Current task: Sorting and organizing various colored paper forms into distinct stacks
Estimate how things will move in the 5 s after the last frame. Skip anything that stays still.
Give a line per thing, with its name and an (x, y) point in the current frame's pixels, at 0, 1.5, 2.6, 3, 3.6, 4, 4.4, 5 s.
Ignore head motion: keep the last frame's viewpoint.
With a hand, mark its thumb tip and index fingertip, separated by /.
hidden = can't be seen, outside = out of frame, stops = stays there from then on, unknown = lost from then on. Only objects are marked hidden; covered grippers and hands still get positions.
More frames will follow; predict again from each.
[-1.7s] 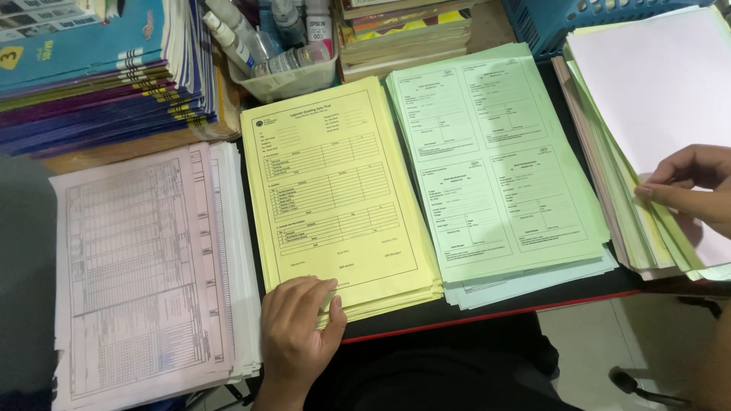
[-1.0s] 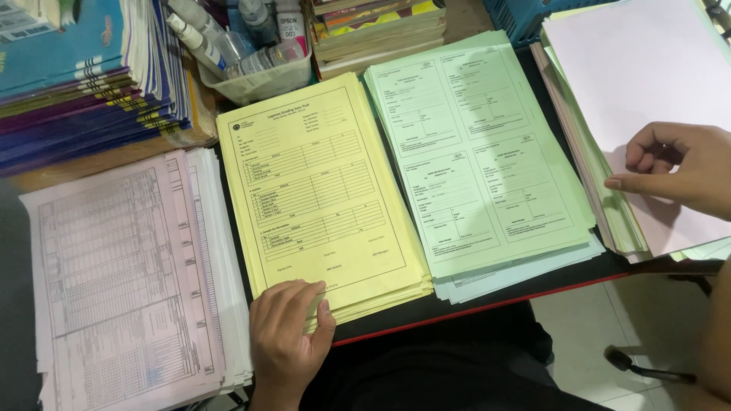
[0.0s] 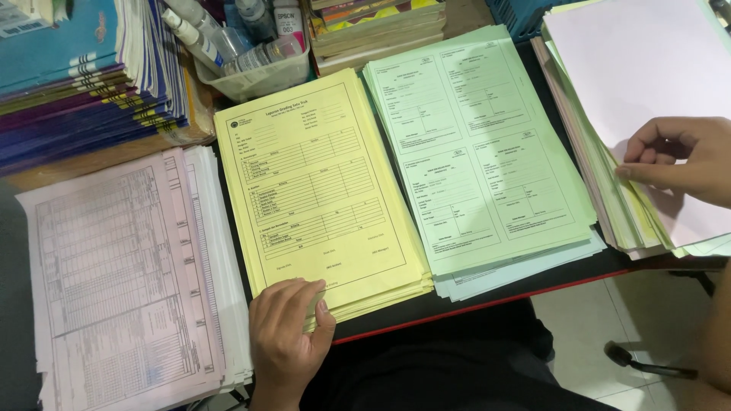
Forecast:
blank pink sheet: (656, 112) (452, 225) (289, 206) (291, 209) (296, 218) (306, 197) (303, 192) (303, 192)
left hand: (322, 301)/(321, 286) (416, 307)/(413, 289) (270, 305)/(263, 286) (310, 330)/(308, 312) (296, 332)/(302, 321) (288, 312)/(294, 305) (289, 309)/(287, 304) (285, 308)/(282, 296)
right hand: (622, 173)/(632, 164) (431, 329)/(424, 308) (362, 283)/(351, 274) (348, 305)/(341, 288) (356, 313)/(363, 316) (352, 302)/(359, 300) (358, 302)/(353, 282) (372, 292)/(362, 280)

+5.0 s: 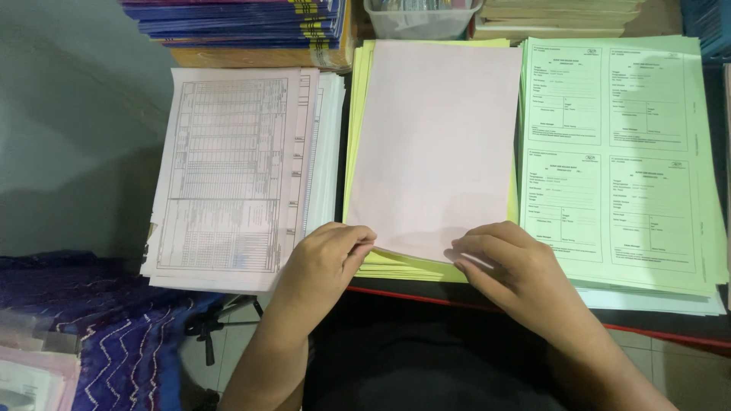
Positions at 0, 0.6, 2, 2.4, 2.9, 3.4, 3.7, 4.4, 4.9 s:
blank pink sheet: (435, 148) (436, 145) (302, 177) (390, 221) (275, 174) (232, 176) (237, 182) stops
yellow form with dense table: hidden (418, 251) (434, 155) (460, 140) (429, 166) stops
left hand: (372, 251)/(373, 239) (383, 258)/(377, 226) (304, 304)/(233, 250) (323, 295)/(328, 263) (205, 253)/(226, 243) (175, 271)/(206, 239) (190, 281)/(212, 248) (201, 233)/(158, 209) (280, 238)/(254, 213)
right hand: (462, 266)/(452, 252) (463, 243)/(463, 238) (463, 274)/(452, 254) (465, 280)/(456, 261) (484, 272)/(480, 257) (480, 278)/(474, 262) (484, 280)/(477, 264) (506, 288)/(500, 271) (535, 290)/(527, 275)

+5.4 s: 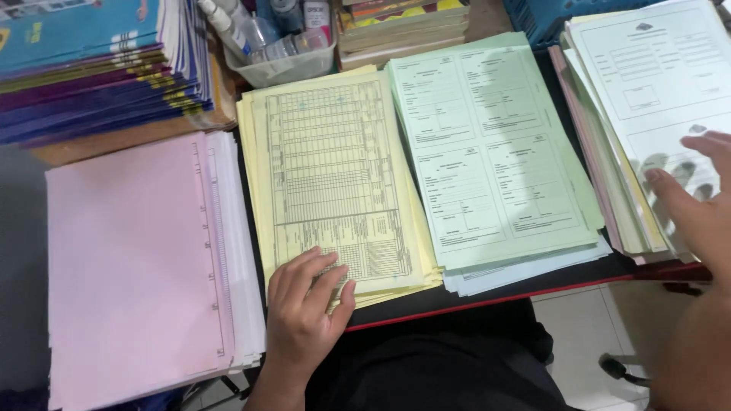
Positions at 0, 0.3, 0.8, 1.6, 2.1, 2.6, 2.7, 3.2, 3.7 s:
pale green form with diamond logos: (665, 120) (665, 120) (665, 120) (665, 120) (673, 125) (678, 122) (677, 123) (690, 125) (690, 125)
left hand: (353, 281)/(345, 270) (360, 285)/(347, 270) (355, 283)/(348, 270) (346, 290)/(349, 271) (349, 297)/(348, 272) (347, 297)/(347, 271) (346, 296)/(348, 271) stops
right hand: (653, 175)/(678, 144) (630, 169)/(662, 151) (633, 166)/(660, 153) (630, 172)/(659, 156) (635, 174)/(660, 153) (655, 169)/(658, 166) (650, 171)/(654, 170) (652, 238)/(659, 194) (667, 260)/(663, 214)

